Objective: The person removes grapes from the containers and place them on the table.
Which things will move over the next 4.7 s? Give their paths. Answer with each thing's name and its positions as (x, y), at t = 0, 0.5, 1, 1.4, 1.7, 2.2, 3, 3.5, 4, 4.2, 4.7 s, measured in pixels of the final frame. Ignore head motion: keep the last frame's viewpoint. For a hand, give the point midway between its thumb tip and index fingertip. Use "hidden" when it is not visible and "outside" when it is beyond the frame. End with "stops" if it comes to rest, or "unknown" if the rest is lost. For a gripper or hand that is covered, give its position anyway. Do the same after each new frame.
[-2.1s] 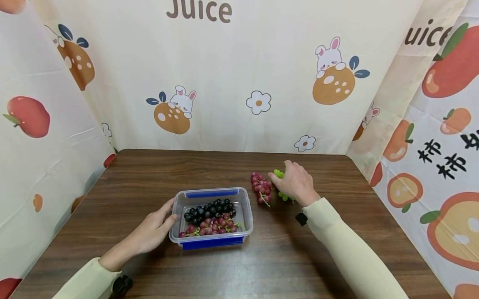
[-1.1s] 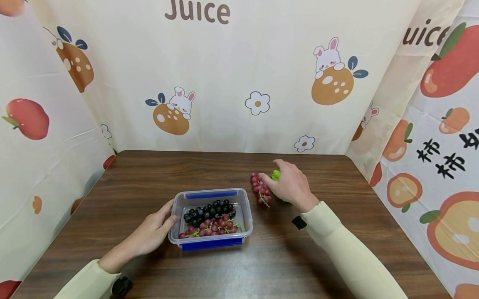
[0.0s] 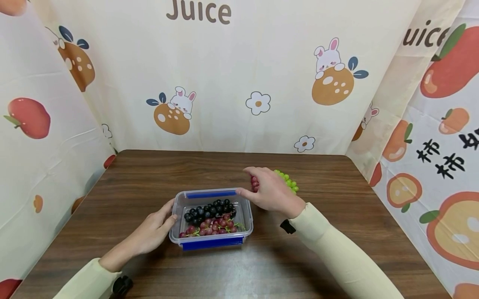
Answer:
right hand: (240, 182) (228, 189) (220, 192) (214, 192) (210, 193) (208, 198) (205, 208) (206, 211) (212, 217) stops

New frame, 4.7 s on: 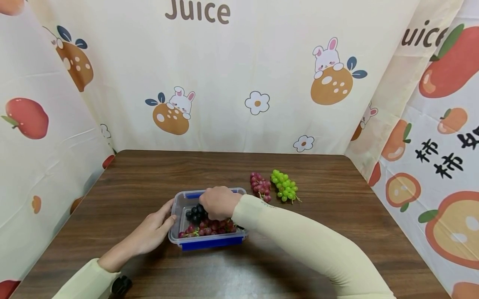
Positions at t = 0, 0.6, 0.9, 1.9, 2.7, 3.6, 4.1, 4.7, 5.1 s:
black grape bunch: (202, 212) (206, 197) (211, 193) (232, 178) (248, 170) (264, 164) (276, 164) (287, 166) (293, 169)
right hand: (209, 214) (205, 200) (211, 198) (227, 181) (245, 171) (262, 166) (274, 164) (285, 156) (291, 159)

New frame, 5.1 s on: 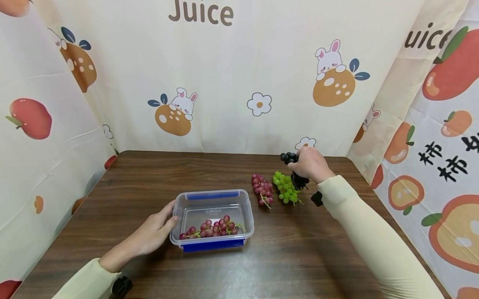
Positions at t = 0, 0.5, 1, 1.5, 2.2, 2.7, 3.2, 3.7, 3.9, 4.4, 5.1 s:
black grape bunch: (296, 170) (300, 174) (305, 181) (307, 188) stops
right hand: (293, 160) (301, 172) (306, 177) (307, 183) (305, 182) (307, 177) (302, 175) (292, 169) (289, 169) (278, 169) (265, 176)

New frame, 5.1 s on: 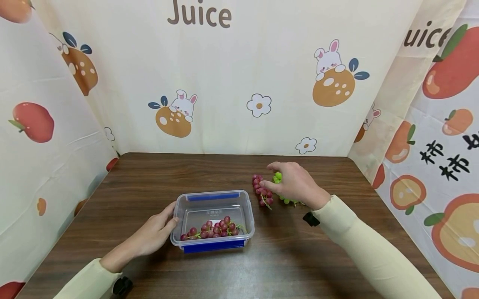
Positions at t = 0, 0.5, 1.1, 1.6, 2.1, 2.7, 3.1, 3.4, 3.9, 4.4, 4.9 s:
right hand: (265, 177) (253, 183) (240, 187) (229, 191) (218, 199) (210, 210) (206, 219) (207, 229) (208, 236) (208, 240) (209, 235)

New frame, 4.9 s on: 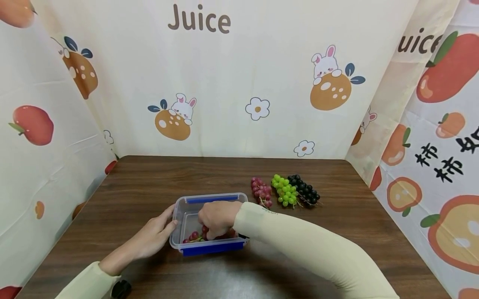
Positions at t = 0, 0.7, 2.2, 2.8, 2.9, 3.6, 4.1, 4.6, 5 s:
long red grape bunch: (207, 233) (210, 226) (239, 189) (251, 185) (253, 186) (273, 179) (288, 176) (300, 173) (309, 172)
right hand: (208, 237) (204, 225) (236, 185) (249, 180) (252, 180) (273, 172) (290, 169) (302, 166) (312, 166)

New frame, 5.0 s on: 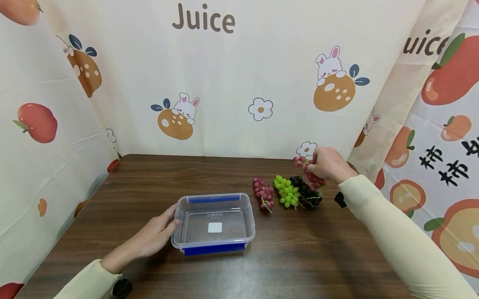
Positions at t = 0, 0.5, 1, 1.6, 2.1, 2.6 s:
long red grape bunch: (312, 173) (322, 178) (328, 183) (326, 193) stops
right hand: (315, 168) (325, 171) (329, 179) (330, 183) (328, 185) (328, 187)

